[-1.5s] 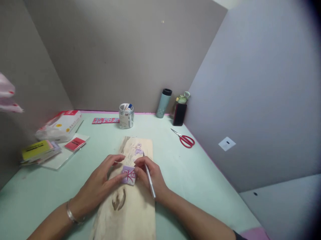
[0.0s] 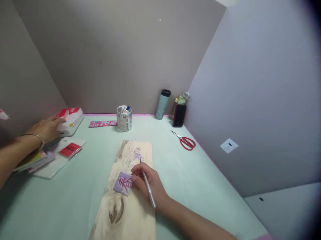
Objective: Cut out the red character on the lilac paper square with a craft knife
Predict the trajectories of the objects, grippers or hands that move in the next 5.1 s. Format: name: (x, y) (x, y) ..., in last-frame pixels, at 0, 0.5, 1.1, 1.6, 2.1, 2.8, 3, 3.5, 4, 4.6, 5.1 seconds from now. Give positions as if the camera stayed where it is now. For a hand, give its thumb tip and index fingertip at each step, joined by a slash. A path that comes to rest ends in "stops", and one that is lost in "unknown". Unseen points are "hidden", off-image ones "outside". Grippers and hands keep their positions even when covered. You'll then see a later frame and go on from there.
silver craft knife: (147, 185) (153, 179) (151, 180) (154, 182) (152, 179) (150, 179) (148, 186) (149, 183) (148, 184) stops
lilac paper square with red character: (123, 183) (128, 175) (124, 174) (124, 175) stops
left hand: (70, 127)/(66, 121) (120, 171)/(121, 156) (120, 182)/(121, 166) (121, 183)/(122, 167) (122, 184)/(124, 168) (121, 184)/(123, 167) (121, 183)/(123, 168) stops
right hand: (130, 179)/(132, 175) (134, 171)/(137, 168) (131, 173)/(134, 169) (140, 166)/(138, 162) (132, 177)/(135, 177) (133, 179)/(136, 183) (132, 183)/(133, 186) (135, 181)/(136, 184) stops

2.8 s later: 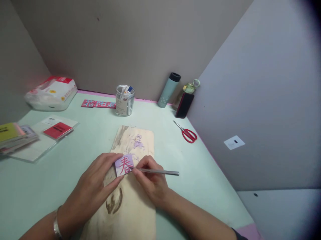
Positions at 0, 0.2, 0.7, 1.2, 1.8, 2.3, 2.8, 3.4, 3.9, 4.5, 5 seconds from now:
silver craft knife: (154, 171) (152, 178) (153, 175) (152, 176) (151, 177) (150, 177) (150, 181) (151, 177) (149, 180) (148, 186) (152, 179)
right hand: (135, 170)/(138, 174) (134, 174)/(134, 177) (136, 171)/(138, 175) (136, 171)/(138, 176) (135, 172)/(138, 177) (136, 171)/(138, 177) (133, 175)/(135, 181) (137, 171)/(140, 177) (135, 173)/(137, 179) (132, 177)/(135, 183) (137, 172)/(140, 178)

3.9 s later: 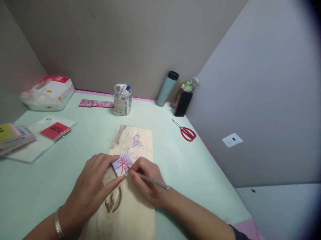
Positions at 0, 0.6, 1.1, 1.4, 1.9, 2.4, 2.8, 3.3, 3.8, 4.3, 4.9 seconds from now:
silver craft knife: (148, 179) (147, 184) (151, 178) (150, 175) (150, 172) (150, 169) (153, 163) (153, 164) stops
right hand: (133, 172)/(136, 178) (131, 176)/(134, 182) (136, 171)/(138, 177) (135, 170)/(138, 175) (134, 169)/(137, 174) (133, 167)/(137, 172) (134, 162)/(140, 165) (136, 164)/(142, 167) stops

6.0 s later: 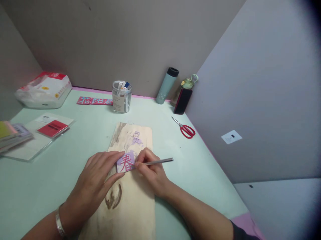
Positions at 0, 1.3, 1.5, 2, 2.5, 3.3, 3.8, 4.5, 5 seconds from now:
silver craft knife: (151, 163) (153, 172) (152, 173) (151, 175) (151, 173) (153, 170) (152, 169) (150, 173) (150, 174)
left hand: (122, 172)/(124, 154) (121, 172)/(122, 155) (122, 172)/(122, 155) (122, 171)/(122, 155) (122, 172)/(122, 155) (122, 172)/(121, 156) (122, 173)/(121, 157) (123, 171)/(120, 157) (123, 171)/(118, 158)
right hand: (135, 163)/(142, 167) (137, 167)/(142, 173) (137, 167)/(142, 173) (137, 169)/(142, 175) (137, 169)/(142, 174) (137, 167)/(144, 172) (136, 167)/(143, 172) (135, 167)/(140, 175) (135, 166)/(139, 175)

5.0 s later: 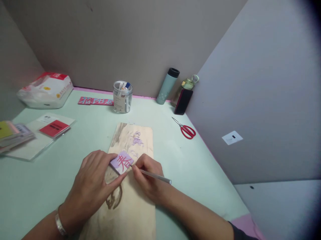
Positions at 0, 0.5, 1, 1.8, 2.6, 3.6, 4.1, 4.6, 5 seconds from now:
silver craft knife: (150, 174) (151, 166) (151, 165) (153, 168) (145, 174) (150, 169) (147, 169) stops
lilac paper square with red character: (122, 163) (126, 166) (131, 168) (126, 173) stops
left hand: (124, 171)/(118, 158) (125, 174)/(116, 168) (126, 177)/(126, 156) (125, 180)/(128, 160) (119, 178)/(125, 179) (122, 177)/(124, 154) (122, 177)/(124, 156) stops
right hand: (135, 166)/(140, 175) (137, 161)/(141, 168) (135, 161)/(139, 166) (134, 164)/(141, 169) (129, 174)/(136, 177) (134, 167)/(139, 171) (133, 168)/(139, 173) (131, 169)/(137, 174) (130, 170)/(136, 175)

